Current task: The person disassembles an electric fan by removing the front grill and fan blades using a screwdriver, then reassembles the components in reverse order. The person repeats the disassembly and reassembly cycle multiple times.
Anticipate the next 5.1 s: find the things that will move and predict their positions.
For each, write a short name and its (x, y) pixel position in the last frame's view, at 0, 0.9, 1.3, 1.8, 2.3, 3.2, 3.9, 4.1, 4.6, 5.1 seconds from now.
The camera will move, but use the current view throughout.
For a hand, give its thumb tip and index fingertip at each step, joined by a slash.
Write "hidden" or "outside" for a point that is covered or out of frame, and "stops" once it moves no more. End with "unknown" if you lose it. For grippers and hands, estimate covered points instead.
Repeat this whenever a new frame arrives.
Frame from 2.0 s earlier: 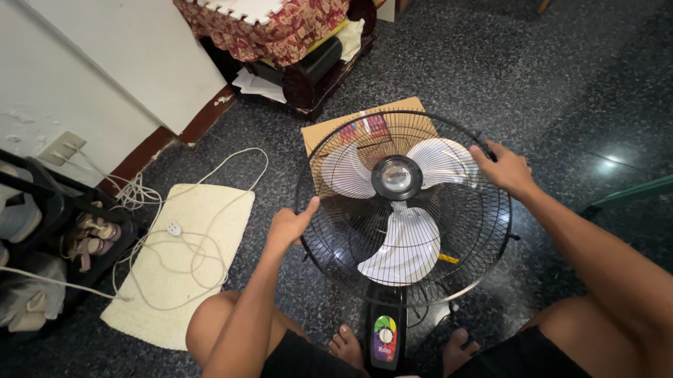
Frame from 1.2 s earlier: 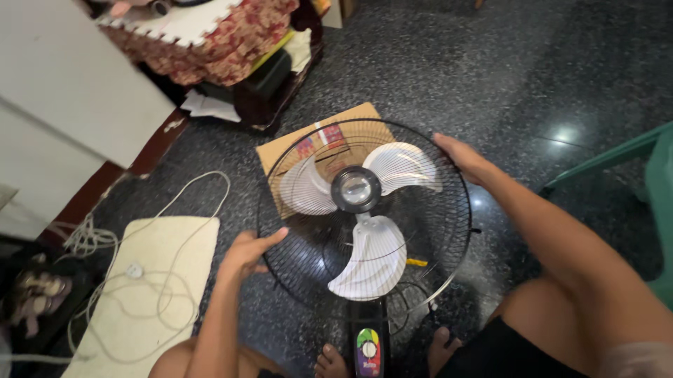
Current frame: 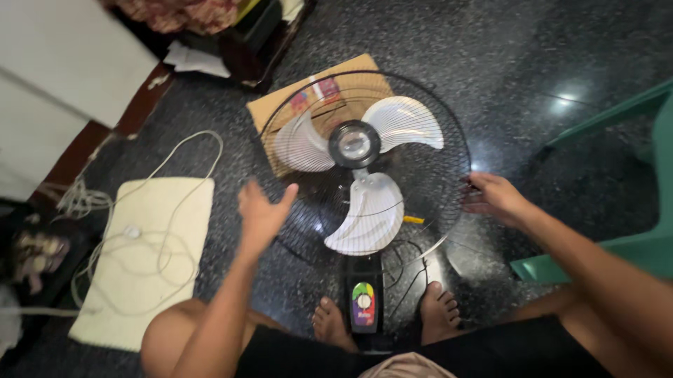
left hand: (297, 187)/(250, 175) (394, 284)/(396, 274) (304, 173)/(297, 157) (247, 146)/(253, 143) (248, 142)/(260, 146) (356, 78)/(349, 72) (427, 73)/(420, 82) (429, 70)/(417, 84) (433, 70)/(421, 82) (442, 82)/(429, 79)
right hand: (473, 176)/(462, 181) (475, 184)/(470, 184) (474, 172)/(471, 170) (442, 132)/(459, 122) (435, 121)/(456, 118) (441, 93)/(443, 89) (440, 100)/(432, 89) (441, 98)/(432, 88) (436, 94)/(425, 86) (472, 129)/(454, 143)

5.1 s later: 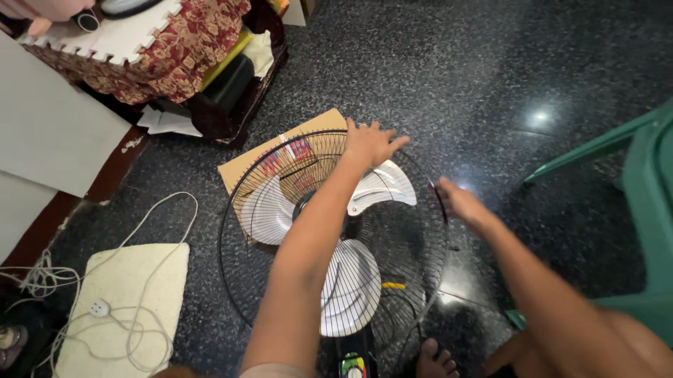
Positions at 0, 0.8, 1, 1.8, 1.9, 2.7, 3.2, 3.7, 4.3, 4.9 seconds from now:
black wire front fan grill: (331, 229) (323, 228) (321, 227) (318, 229) (318, 229) (324, 240) (321, 244) (322, 244) (306, 228) (292, 231)
left hand: (406, 141)/(393, 134) (428, 311)/(436, 253) (423, 318)/(433, 258) (419, 313)/(431, 264) (420, 314)/(431, 265) outside/(360, 320) (376, 377)/(354, 316) (381, 376)/(356, 320) (241, 324)/(264, 298) (242, 322)/(250, 304)
right hand: (442, 180)/(427, 192) (466, 241)/(431, 232) (459, 231)/(431, 227) (446, 232)/(431, 231) (445, 228)/(432, 229) (413, 287)/(404, 289) (407, 284)/(382, 292) (408, 289)/(400, 279) (270, 327)/(266, 274) (253, 334)/(245, 284)

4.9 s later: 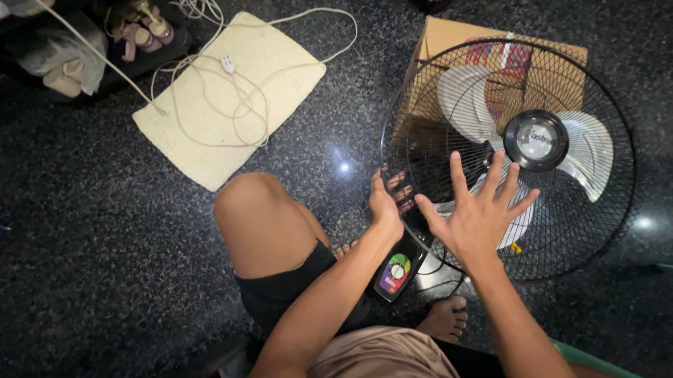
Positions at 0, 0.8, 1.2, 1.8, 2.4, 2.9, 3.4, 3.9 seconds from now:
black wire front fan grill: (524, 149) (527, 155) (525, 153) (529, 161) (538, 159) (503, 160) (499, 172) (507, 170)
left hand: (375, 177)/(387, 169) (396, 61)/(401, 59) (416, 56)/(418, 68) (456, 71)/(441, 53) (581, 134)/(590, 109) (666, 106)/(662, 101) (670, 116)/(643, 118) outside/(664, 126)
right hand: (420, 198)/(454, 156) (498, 165)/(547, 122) (495, 165)/(543, 124) (494, 168)/(542, 127) (668, 172)/(670, 166) (661, 146)/(646, 144) (651, 143)/(636, 146) (668, 189)/(649, 181)

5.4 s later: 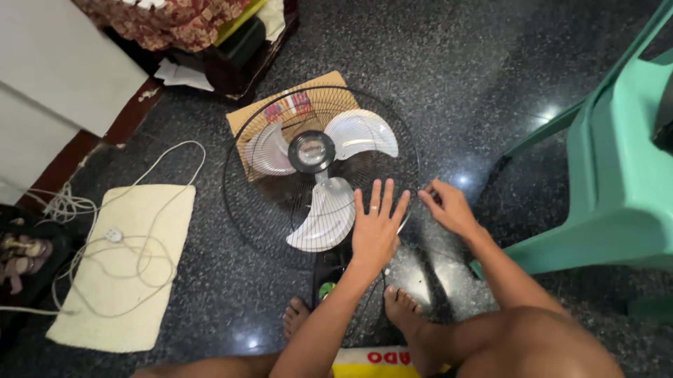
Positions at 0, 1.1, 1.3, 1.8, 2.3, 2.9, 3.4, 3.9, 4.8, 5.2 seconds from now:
black wire front fan grill: (316, 164) (313, 177) (312, 177) (299, 174) (298, 173) (281, 176) (311, 173) (310, 170) stops
left hand: (395, 236)/(407, 192) (341, 276)/(353, 278) (346, 275)/(354, 278) (269, 270)/(280, 271) (233, 247)/(251, 259) (234, 235)/(247, 244) (214, 164)/(227, 171) (231, 151)/(243, 158) (225, 141)/(230, 157) (219, 138)/(224, 154)
right hand: (421, 196)/(428, 195) (362, 277)/(324, 241) (365, 275)/(324, 241) (318, 248)/(313, 235) (272, 277)/(244, 239) (271, 259)/(248, 229) (286, 201)/(274, 159) (282, 200)/(268, 157) (381, 145)/(405, 130) (381, 134)/(405, 125)

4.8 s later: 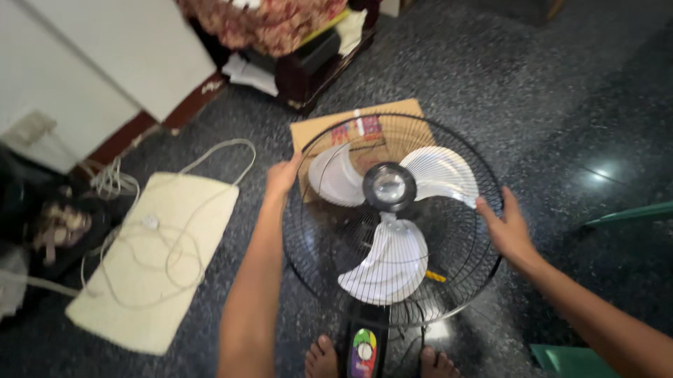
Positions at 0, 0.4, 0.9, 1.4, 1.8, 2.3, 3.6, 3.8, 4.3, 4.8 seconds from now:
black wire front fan grill: (390, 202) (389, 204) (436, 197) (566, 242) (588, 240) (571, 235) (548, 259) stops
yellow and black screwdriver: (432, 275) (432, 275) (432, 275) (432, 275) (432, 275) (432, 275) (432, 275) (432, 275) (425, 282) (485, 261)
left hand: (298, 154)/(297, 169) (295, 151)/(292, 165) (318, 124)/(329, 130) (579, 146)/(574, 150) (659, 155)/(637, 160) (647, 177)/(639, 161) (433, 257)/(406, 223) (407, 241)/(393, 229) (393, 227)/(385, 213) (386, 208)/(389, 202)
right hand: (478, 202)/(505, 188) (486, 191)/(511, 184) (547, 181)/(547, 178) (589, 217)/(549, 217) (671, 313)/(615, 267) (640, 311)/(670, 291) (503, 261)/(517, 240) (436, 280)/(436, 257) (430, 295)/(435, 275) (506, 276)/(505, 271)

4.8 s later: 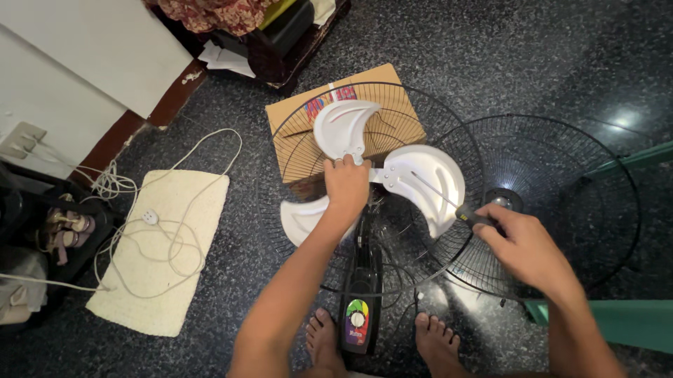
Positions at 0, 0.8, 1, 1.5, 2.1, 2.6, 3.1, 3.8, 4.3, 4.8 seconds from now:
yellow and black screwdriver: (462, 213) (434, 219) (436, 218) (429, 221) (410, 227) (403, 223) (401, 217) (396, 219) (396, 219) (401, 217)
left hand: (362, 173)/(365, 166) (374, 180)/(368, 167) (371, 176)/(371, 167) (372, 185)/(365, 166) (366, 185)/(347, 166) (361, 179)/(357, 180) (361, 180)/(358, 182) (361, 175)/(357, 178) stops
right hand: (475, 225)/(477, 220) (451, 233)/(447, 231) (450, 232)/(447, 228) (445, 236)/(441, 233) (422, 241)/(423, 228) (411, 240)/(412, 214) (409, 237)/(409, 211) (407, 234)/(401, 218) (402, 242)/(404, 214) (407, 233)/(408, 207)

